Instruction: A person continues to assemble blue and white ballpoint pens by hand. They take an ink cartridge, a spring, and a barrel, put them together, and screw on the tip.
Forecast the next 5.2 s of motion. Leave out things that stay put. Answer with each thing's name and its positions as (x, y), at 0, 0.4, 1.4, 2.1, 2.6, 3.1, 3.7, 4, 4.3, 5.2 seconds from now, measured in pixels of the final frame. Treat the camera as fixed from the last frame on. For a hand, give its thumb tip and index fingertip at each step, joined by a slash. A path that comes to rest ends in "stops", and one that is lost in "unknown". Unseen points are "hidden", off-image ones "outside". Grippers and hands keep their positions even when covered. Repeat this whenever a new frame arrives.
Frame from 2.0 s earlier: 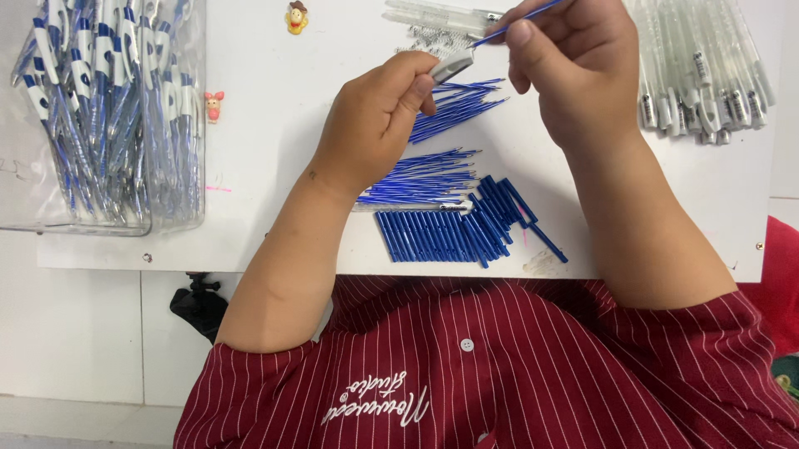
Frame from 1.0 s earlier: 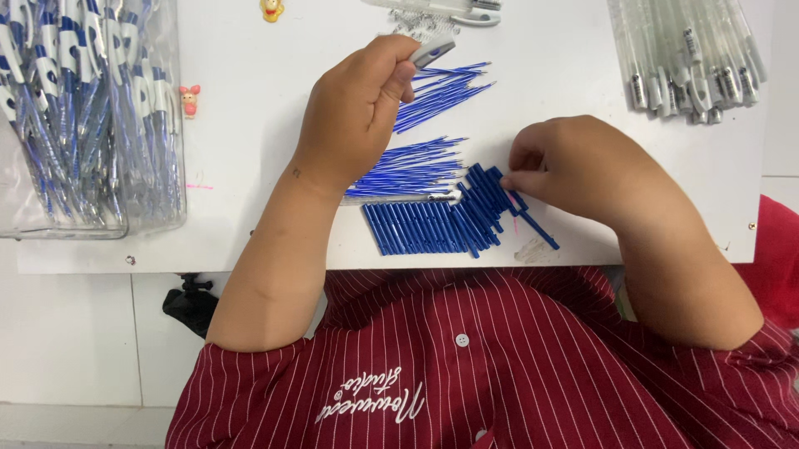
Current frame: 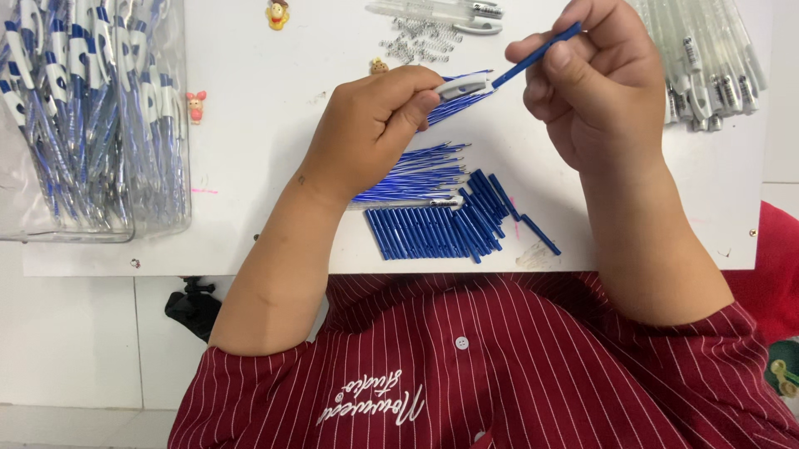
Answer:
clear pen barrel with white clip: (452, 89) (441, 90) (444, 98) (443, 101) (396, 69) (83, 104) hidden hidden hidden hidden
clear pen barrel with white clip: hidden hidden hidden hidden hidden hidden hidden hidden (606, 76) (365, 79)
dark blue pen plunger tube: (537, 55) (539, 46) (495, 84) hidden hidden hidden hidden hidden hidden hidden
left hand: (433, 94)/(446, 100) (432, 108)/(445, 96) (429, 116)/(422, 131) (433, 112)/(422, 132) (385, 93)/(394, 61) (95, 115)/(82, 73) (70, 99)/(74, 73) (78, 101)/(82, 75) (80, 89)/(55, 43) (339, 33)/(381, 7)
right hand: (553, 48)/(564, 31) (552, 38)/(564, 30) (509, 63)/(504, 106) (503, 80)/(499, 88) (555, 47)/(538, 38) (624, 68)/(637, 54) (615, 70)/(633, 73) (624, 67)/(633, 75) (614, 66)/(614, 64) (465, 57)/(453, 47)

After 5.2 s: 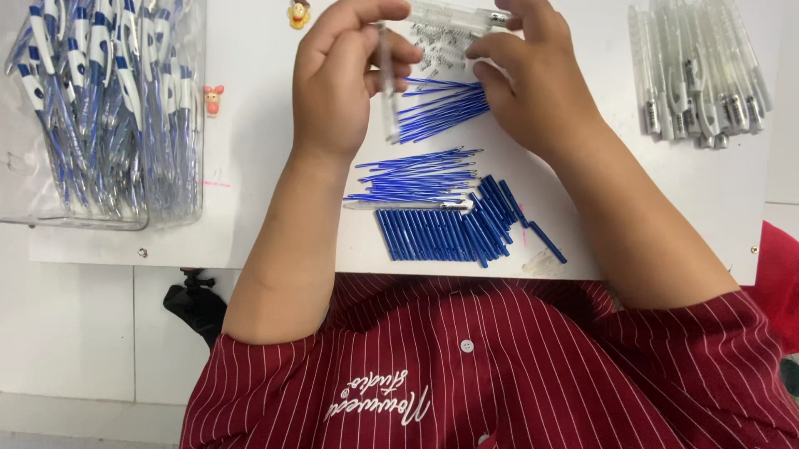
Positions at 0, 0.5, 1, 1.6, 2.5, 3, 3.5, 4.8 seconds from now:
clear pen barrel with white clip: (387, 81) (384, 22) (413, 29) (420, 30) (457, 58) (439, 30) (455, 40) (468, 62)
dark blue pen plunger tube: (514, 203) (514, 203) (514, 203) (514, 203) (514, 203) (514, 203) (514, 203) (522, 179)
left hand: (365, 35)/(407, 12) (412, 37)/(416, 50) (396, 59)/(410, 64) (417, 43)/(414, 57) (450, 71)/(456, 64) (429, 50)/(434, 32) (445, 62)/(456, 44) (458, 80)/(460, 67)
right hand: (483, 64)/(471, 54) (475, 53)/(474, 58) (483, 72)/(475, 64) (476, 45)/(500, 68) (509, 33)/(492, 30) (478, 82)/(478, 78) outside/(580, 23) (521, 174)/(525, 164)

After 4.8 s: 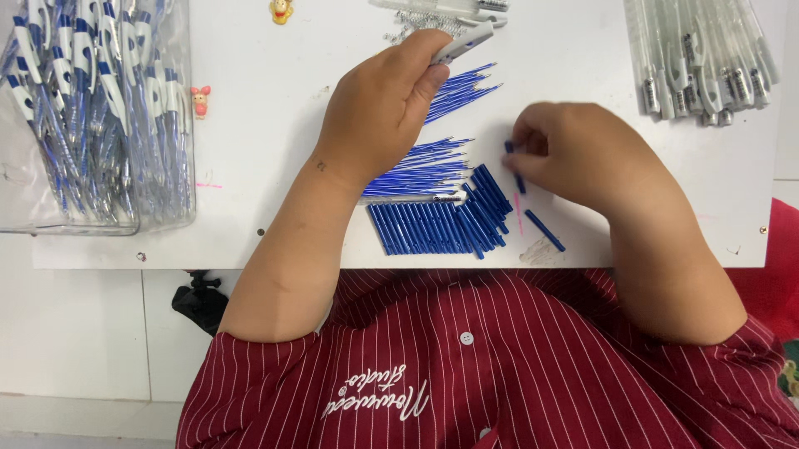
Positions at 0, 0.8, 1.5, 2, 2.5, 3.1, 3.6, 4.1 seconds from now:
clear pen barrel with white clip: (452, 49) (458, 59) (456, 68) (458, 77) (459, 83) (443, 64) hidden hidden
dark blue pen plunger tube: (516, 167) (554, 18) (527, 28) (517, 39) (508, 49) (486, 32) hidden hidden
left hand: (442, 68)/(445, 54) (451, 80)/(458, 83) (451, 84)/(429, 110) (454, 94)/(439, 116) (459, 101)/(456, 124) (433, 88)/(429, 89) unknown
right hand: (516, 162)/(520, 151) outside (542, 14)/(522, 21) (511, 38)/(490, 73) (519, 45)/(510, 39) (526, 32)/(510, 32) outside/(668, 29) (646, 56)/(656, 55)

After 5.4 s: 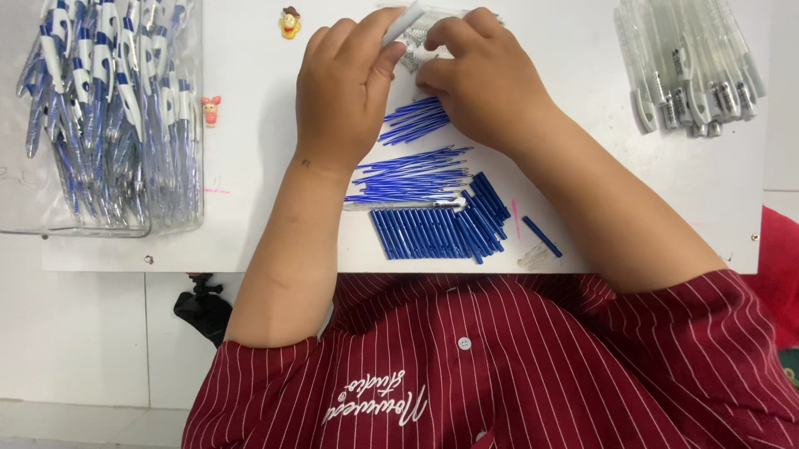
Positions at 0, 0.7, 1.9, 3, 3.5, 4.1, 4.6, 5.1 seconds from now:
clear pen barrel with white clip: (399, 25) (435, 69) (434, 65) (450, 71) (435, 58) (415, 46) (434, 62) (450, 84)
thin blue ink cartridge: hidden hidden hidden (519, 26) (478, 20) hidden hidden hidden
dark blue pen plunger tube: (494, 196) (494, 196) (494, 196) (494, 196) (494, 196) (493, 191) (502, 93) (515, 33)
left hand: (394, 42)/(397, 12) (433, 80)/(446, 34) (428, 81)/(438, 44) (444, 88)/(462, 50) (432, 80)/(446, 43) (416, 68)/(414, 62) (434, 83)/(433, 77) (450, 102)/(450, 104)
right hand: (431, 75)/(422, 76) (499, 45)/(492, 43) (484, 70)/(479, 73) (509, 35)/(517, 25) (459, 85)/(454, 53) (489, 178)/(502, 173) (506, 81)/(506, 77) (532, 21)/(530, 13)

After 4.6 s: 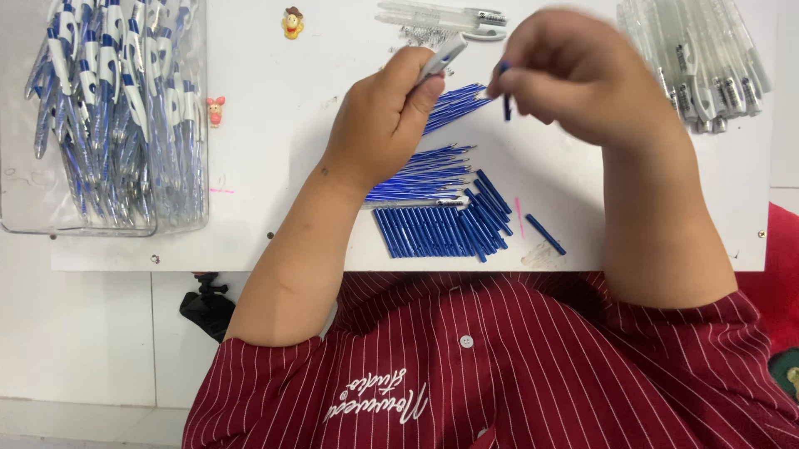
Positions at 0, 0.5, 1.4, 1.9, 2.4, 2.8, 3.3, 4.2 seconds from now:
clear pen barrel with white clip: (437, 61) (454, 82) (445, 92) (448, 93) (451, 99) (449, 101) (450, 96) (457, 102)
dark blue pen plunger tube: (506, 91) (518, 31) (490, 58) (490, 63) (493, 70) (489, 73) (495, 65) (505, 73)
left hand: (438, 82)/(436, 76) (453, 101)/(453, 102) (453, 111)/(455, 120) (457, 113)/(455, 127) (456, 123)/(469, 122) (456, 123)/(467, 123) (456, 120)/(465, 120) (451, 121)/(472, 130)
right hand: (509, 79)/(509, 75) (536, 19)/(533, 11) (496, 38)/(498, 49) (493, 38)/(491, 67) (506, 58)/(491, 61) (495, 61)/(486, 70) (503, 52)/(497, 64) (504, 66)/(491, 70)

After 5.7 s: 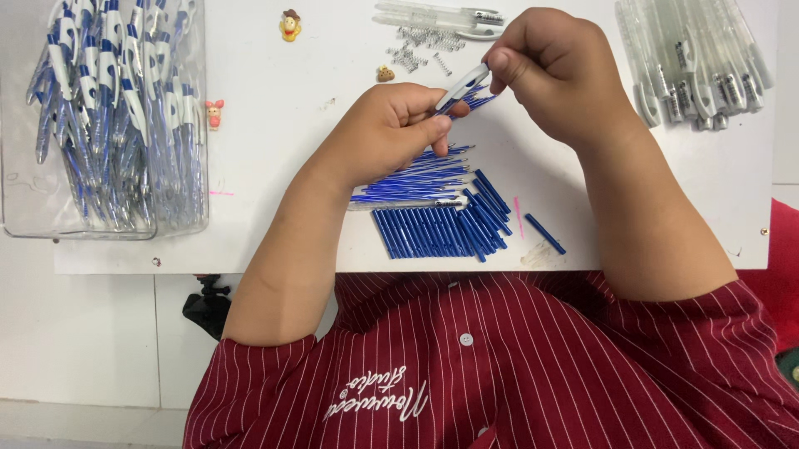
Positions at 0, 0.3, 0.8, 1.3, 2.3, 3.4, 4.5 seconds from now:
clear pen barrel with white clip: (452, 96) (411, 66) (68, 96) hidden hidden hidden hidden
clear pen barrel with white clip: hidden hidden hidden hidden (412, 31) (441, 52) (407, 15)
left hand: (447, 122)/(471, 113) (401, 99)/(419, 77) (64, 120)/(75, 81) (66, 113)/(40, 72) (413, 38)/(422, 6) (428, 63)/(433, 57) (403, 30)/(409, 15)
right hand: (495, 57)/(497, 69) (538, 25)/(528, 15) (732, 3)/outside (628, 67)/(648, 62) (447, 58)/(452, 62) (481, 37)/(473, 27) (524, 16)/(508, 9)

